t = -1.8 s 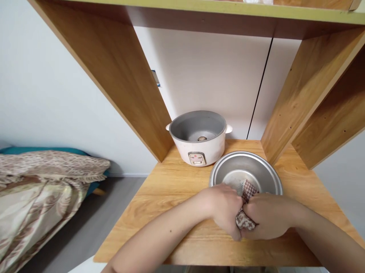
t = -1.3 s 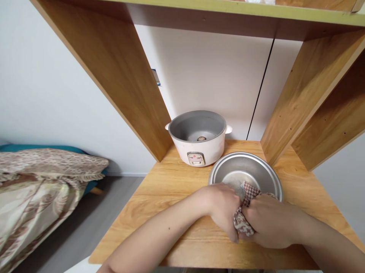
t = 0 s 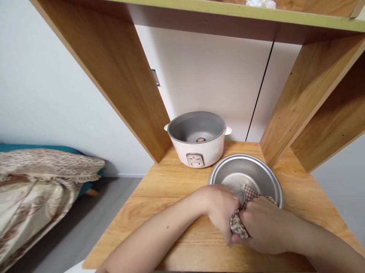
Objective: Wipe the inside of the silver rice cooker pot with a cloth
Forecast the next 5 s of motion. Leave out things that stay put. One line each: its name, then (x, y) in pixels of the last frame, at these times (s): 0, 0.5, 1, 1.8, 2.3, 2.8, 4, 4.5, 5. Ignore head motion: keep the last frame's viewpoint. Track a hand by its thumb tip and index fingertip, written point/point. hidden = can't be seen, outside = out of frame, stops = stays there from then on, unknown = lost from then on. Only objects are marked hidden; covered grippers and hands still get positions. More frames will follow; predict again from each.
right hand: (234, 239)/(242, 234) (235, 238)/(244, 236) (246, 244)/(251, 237) (241, 244)/(246, 234) (236, 240)/(245, 231) (235, 241)/(245, 232) (236, 244)/(245, 234) (235, 246)/(247, 234) (236, 243)/(250, 233)

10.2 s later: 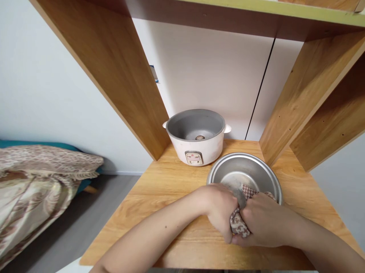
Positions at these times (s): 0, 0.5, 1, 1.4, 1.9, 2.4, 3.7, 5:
right hand: (231, 240)/(245, 231) (232, 243)/(242, 232) (234, 243)/(246, 233) (232, 240)/(244, 230) (247, 255)/(253, 235) (248, 247)/(248, 229) (240, 259)/(248, 228) (241, 259)/(248, 230)

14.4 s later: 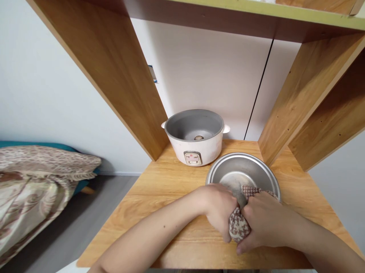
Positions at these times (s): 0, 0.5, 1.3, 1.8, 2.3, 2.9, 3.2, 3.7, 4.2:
left hand: (224, 240)/(227, 225) (224, 239)/(228, 224) (223, 241)/(223, 226) (223, 241)/(223, 225) (226, 242)/(223, 224) stops
right hand: (232, 255)/(251, 229) (232, 257)/(252, 228) (236, 257)/(249, 230) (240, 257)/(247, 230) (244, 255)/(249, 233) (240, 256)/(249, 231) stops

